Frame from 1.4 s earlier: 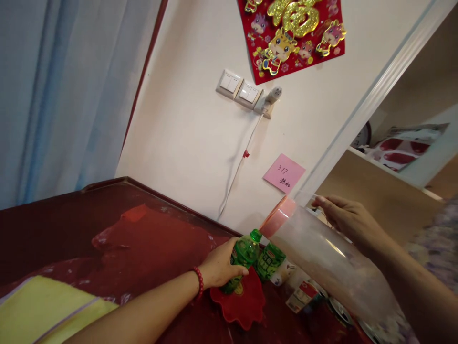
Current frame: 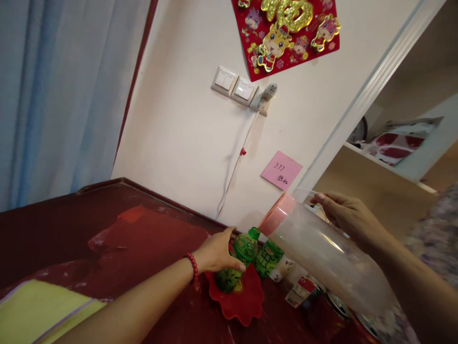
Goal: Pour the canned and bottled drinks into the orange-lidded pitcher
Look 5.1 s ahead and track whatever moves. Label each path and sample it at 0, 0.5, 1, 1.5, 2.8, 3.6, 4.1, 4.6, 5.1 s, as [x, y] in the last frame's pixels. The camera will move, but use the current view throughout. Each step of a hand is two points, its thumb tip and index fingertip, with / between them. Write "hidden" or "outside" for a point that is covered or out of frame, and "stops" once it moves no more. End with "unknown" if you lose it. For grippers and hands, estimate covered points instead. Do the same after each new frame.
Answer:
clear pitcher with orange lid: [324, 253] [326, 253] [325, 252] [326, 252] [326, 249] [325, 243] [325, 242] [319, 236] [325, 272]
left hand: [244, 272]/[240, 230] [243, 265]/[238, 221] [241, 262]/[237, 219] [239, 255]/[234, 213] [238, 254]/[234, 213] [239, 252]/[234, 211] [238, 251]/[234, 211] [238, 246]/[235, 210] [250, 223]/[238, 205]

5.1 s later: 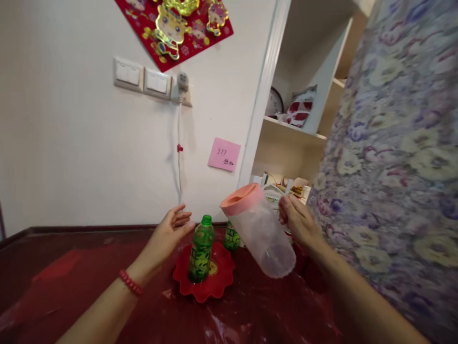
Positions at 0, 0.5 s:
clear pitcher with orange lid: [259, 229] [272, 266]
left hand: [195, 219]/[186, 206] [177, 185]/[194, 190]
right hand: [282, 197]/[281, 213] [309, 256]/[299, 266]

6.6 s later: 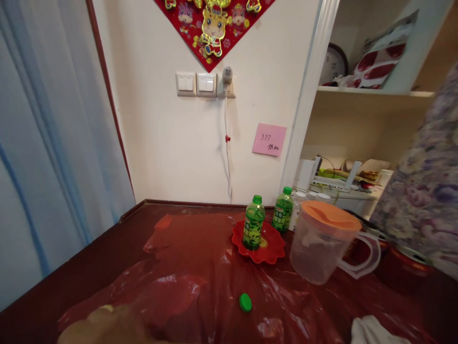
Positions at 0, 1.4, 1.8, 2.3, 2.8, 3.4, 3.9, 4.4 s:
green bottle cap: [245, 302] [240, 307] [244, 317] [257, 307] [262, 293] [263, 199] [261, 202] [264, 202]
yellow cloth: hidden hidden [160, 320] [153, 313] [145, 305] [154, 276] stops

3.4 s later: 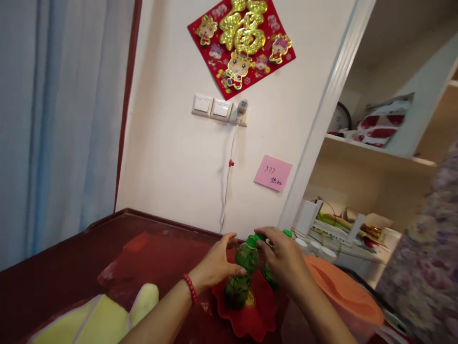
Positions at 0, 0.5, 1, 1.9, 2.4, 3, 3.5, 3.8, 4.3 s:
left hand: [242, 274]/[236, 233] [246, 281]/[234, 232] [247, 282]/[235, 234] [248, 283]/[235, 234] [250, 285]/[236, 234] [251, 286]/[236, 234] [248, 282]/[236, 233] stops
right hand: [262, 240]/[254, 232] [252, 240]/[244, 236] [252, 240]/[249, 237] [254, 241]/[252, 239] [254, 242]/[255, 240] [255, 242]/[256, 234] stops

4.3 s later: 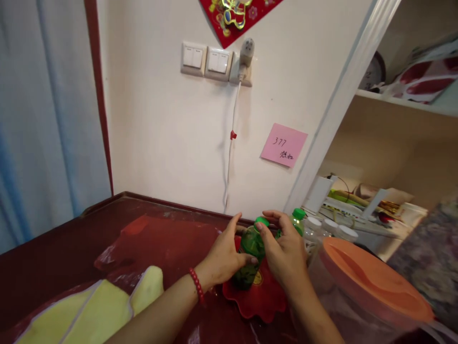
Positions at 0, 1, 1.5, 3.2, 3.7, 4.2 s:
green plastic tea bottle: [250, 252] [219, 203] [228, 229] hidden [265, 251] [265, 251]
green bottle cap: [262, 223] [222, 167] [232, 190] hidden [277, 219] [277, 219]
left hand: [257, 263]/[242, 213] [238, 201]/[213, 173] [248, 223]/[228, 195] unknown
right hand: [261, 222]/[263, 214] [401, 236]/[401, 212] outside [338, 216]/[330, 207] [229, 244]/[251, 213] outside

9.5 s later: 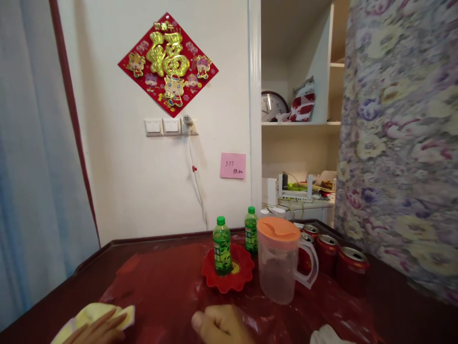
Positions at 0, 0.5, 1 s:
right hand: [192, 313]/[212, 343] [219, 326]/[211, 296] [248, 240]/[262, 198]

